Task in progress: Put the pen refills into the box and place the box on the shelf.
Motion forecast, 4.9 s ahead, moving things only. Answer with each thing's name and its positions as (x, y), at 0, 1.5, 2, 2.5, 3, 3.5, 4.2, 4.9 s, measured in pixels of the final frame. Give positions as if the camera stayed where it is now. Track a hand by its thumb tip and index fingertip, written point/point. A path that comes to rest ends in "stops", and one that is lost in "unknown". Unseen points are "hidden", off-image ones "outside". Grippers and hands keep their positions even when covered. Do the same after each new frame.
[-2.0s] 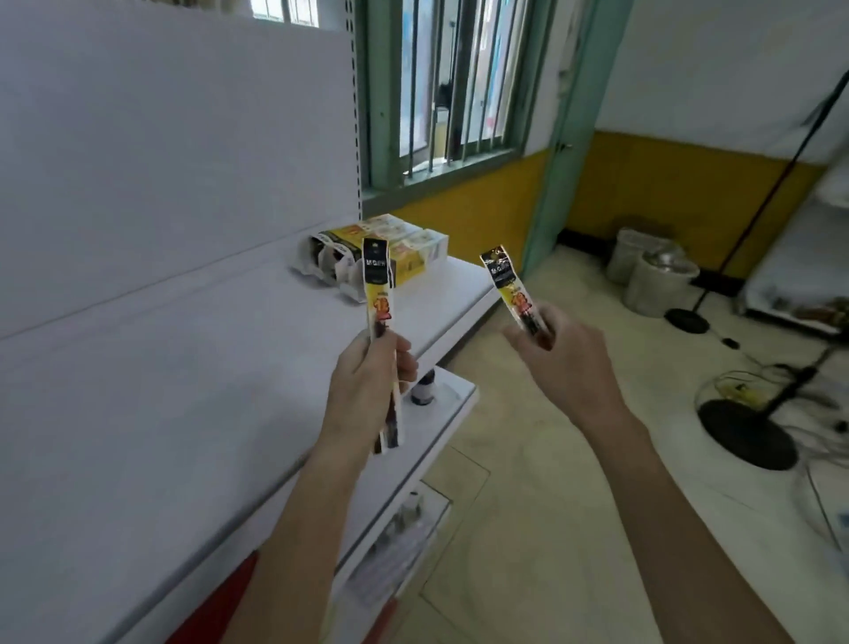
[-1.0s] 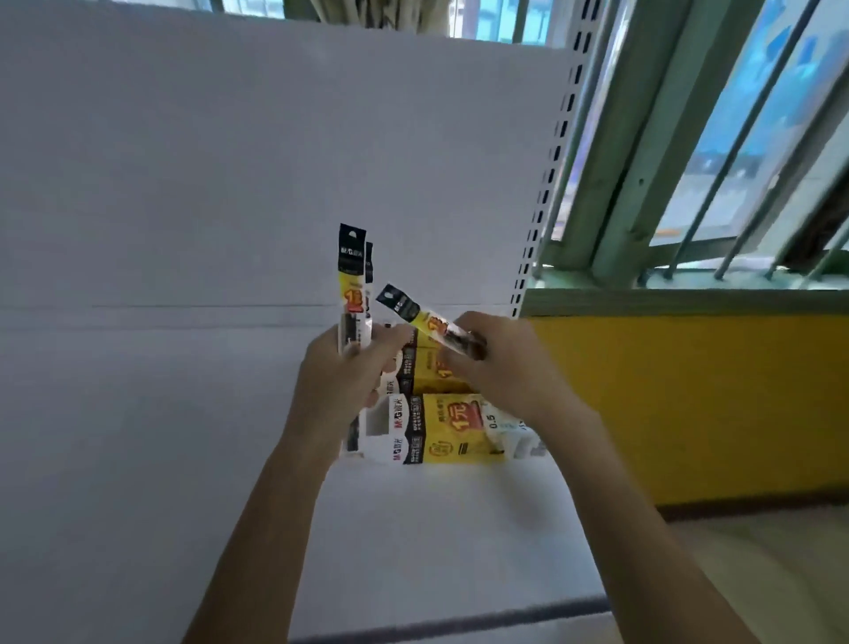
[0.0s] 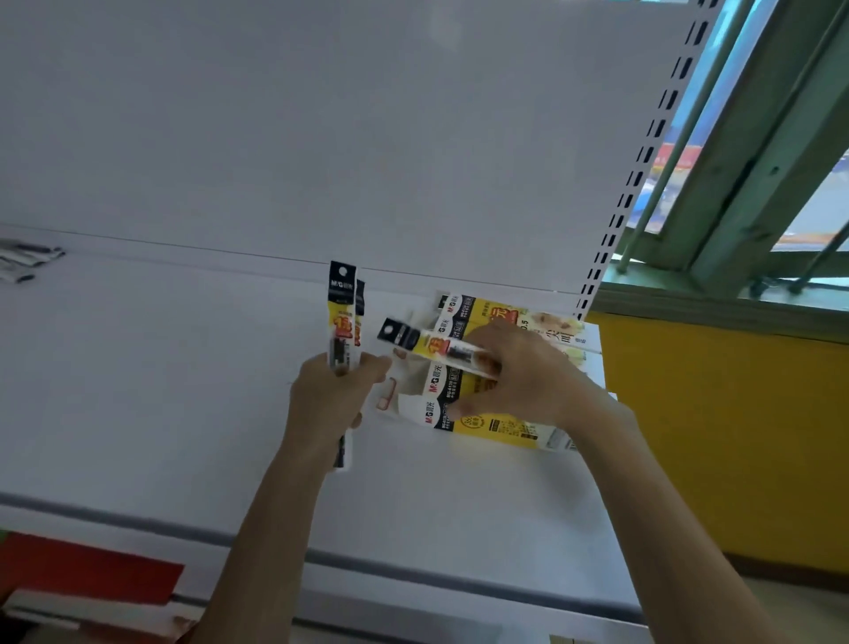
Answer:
bunch of packaged pen refills: (344, 364) (433, 276) (272, 244) (280, 213) (399, 272) hidden hidden hidden
single packaged pen refill: (454, 352) (498, 217) hidden hidden hidden hidden hidden hidden
yellow and white refill box: (496, 418) (511, 368) (496, 354) (478, 362) (480, 360) (481, 387) hidden hidden
left hand: (385, 356)/(380, 365) (526, 318)/(483, 244) (303, 257)/(325, 240) (309, 213)/(342, 202) (417, 251)/(348, 208) (377, 343)/(386, 325) outside outside
right hand: (444, 405)/(469, 364) (469, 254)/(480, 230) (476, 359)/(472, 285) (452, 364)/(447, 290) (452, 363)/(446, 289) (446, 391)/(436, 318) outside outside

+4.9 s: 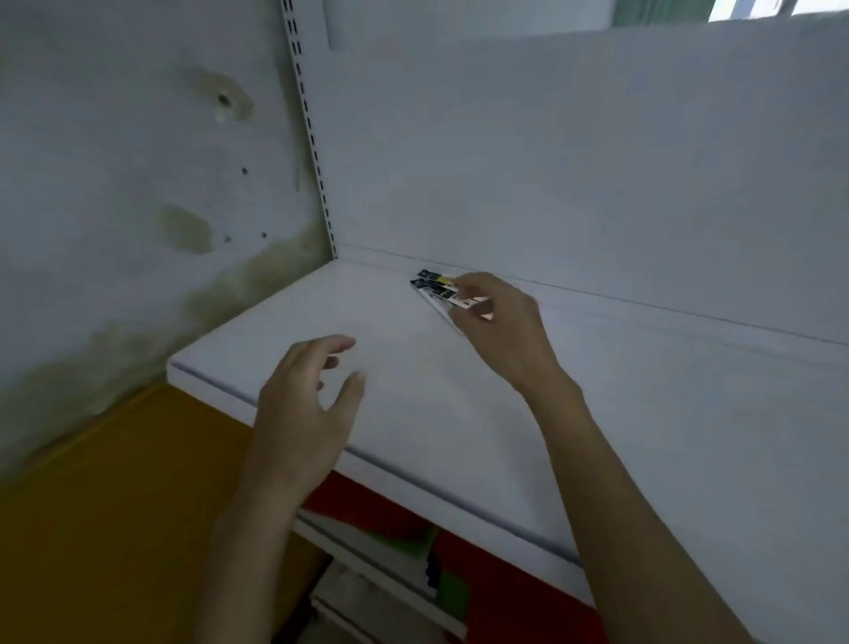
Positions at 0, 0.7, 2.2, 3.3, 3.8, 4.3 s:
bunch of packaged pen refills: hidden hidden (388, 298) (510, 333) outside outside
single packaged pen refill: hidden hidden (453, 274) (662, 360) hidden hidden
left hand: (359, 366)/(359, 335) (400, 291)/(408, 293) (391, 295)/(390, 291) (541, 299)/(557, 306) unknown
right hand: (451, 307)/(450, 280) (487, 314)/(488, 312) (462, 297)/(470, 304) (662, 369)/(667, 381) unknown

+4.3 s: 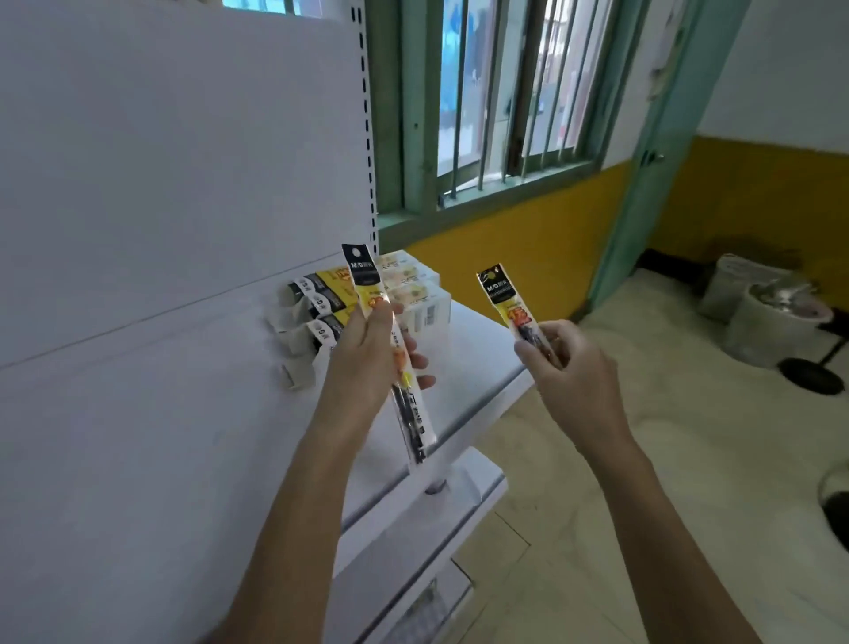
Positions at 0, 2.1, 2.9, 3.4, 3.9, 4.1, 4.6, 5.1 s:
yellow and white refill box: (395, 327) (402, 289) (406, 295) (401, 299) (404, 318) stops
bunch of packaged pen refills: (394, 352) (275, 264) (313, 275) (343, 292) hidden hidden hidden hidden
left hand: (385, 297)/(414, 306) (270, 245)/(291, 232) (312, 256)/(318, 270) (333, 292)/(349, 286) (218, 453)/(198, 435) outside unknown
right hand: (514, 335)/(520, 332) (386, 292)/(353, 262) (387, 303)/(346, 270) (390, 311)/(343, 280) (293, 336)/(270, 312) (77, 490)/(57, 476) unknown

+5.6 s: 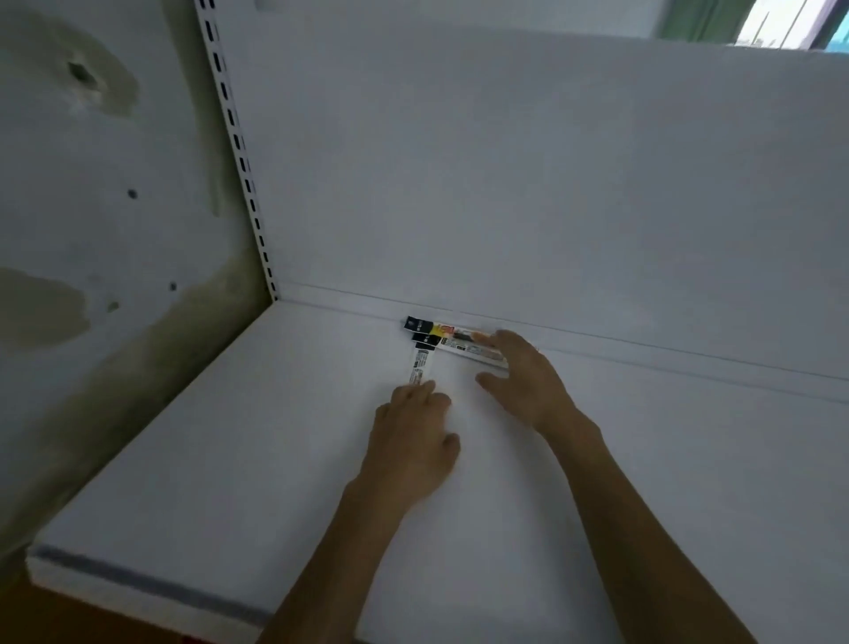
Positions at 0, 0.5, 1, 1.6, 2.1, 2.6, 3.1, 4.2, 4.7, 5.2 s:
bunch of packaged pen refills: (419, 372) (369, 394) (386, 421) (388, 365) outside outside outside outside outside outside
bunch of packaged pen refills: (464, 343) (439, 414) (455, 412) (516, 401) outside hidden outside outside outside outside
left hand: (457, 421)/(453, 383) (398, 409)/(384, 367) (401, 426)/(379, 405) (387, 372)/(376, 382) outside outside outside outside outside outside
right hand: (477, 373)/(479, 333) (435, 402)/(469, 409) (453, 400)/(474, 411) (520, 411)/(521, 426) outside unknown

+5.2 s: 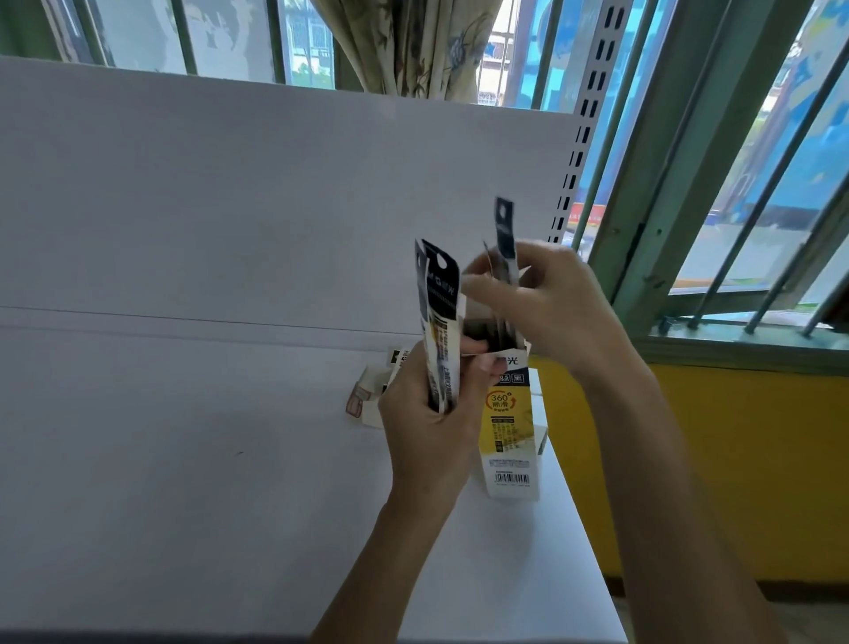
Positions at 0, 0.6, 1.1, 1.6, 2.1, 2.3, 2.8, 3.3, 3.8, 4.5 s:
yellow and white refill box: (507, 422) (482, 411) (454, 422) (448, 421) (435, 409) (435, 407) (429, 408) (430, 408) (429, 407) (415, 394)
bunch of packaged pen refills: (442, 345) (380, 339) (255, 284) (289, 326) (290, 299) (294, 315) (282, 293) (358, 323) hidden hidden
left hand: (492, 350)/(488, 341) (415, 340)/(440, 340) (312, 261)/(351, 300) (361, 303)/(340, 314) (368, 288)/(333, 302) (357, 300)/(332, 318) (277, 241)/(283, 274) (318, 263)/(307, 245) (386, 315)/(416, 337) (429, 324)/(414, 290)
right hand: (453, 280)/(460, 274) (442, 398)/(443, 335) (402, 423)/(402, 362) (397, 420)/(398, 354) (386, 405)/(395, 346) (379, 407)/(390, 348) (372, 411)/(380, 350) (373, 408)/(382, 350) (372, 405)/(392, 348) (405, 369)/(416, 272)

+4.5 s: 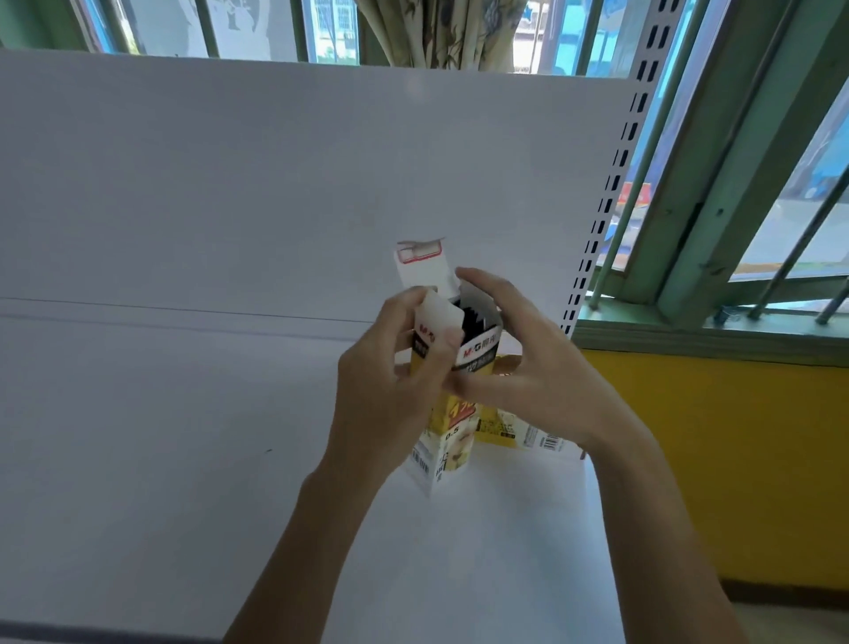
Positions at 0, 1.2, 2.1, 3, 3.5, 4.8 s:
yellow and white refill box: (448, 398) (438, 395) (436, 396) (442, 401) (478, 463) (485, 411)
yellow and white refill box: (504, 425) (504, 425) (504, 425) (504, 425) (504, 425) (425, 404)
left hand: (465, 323)/(448, 286) (453, 405)/(423, 332) (451, 400)/(442, 376) (444, 345)/(430, 292) (403, 426)/(387, 413) (462, 343)/(415, 264)
right hand: (439, 373)/(450, 265) (458, 303)/(442, 282) (460, 313)/(443, 303) (451, 367)/(480, 283) (466, 412)/(472, 369) (421, 389)/(457, 353)

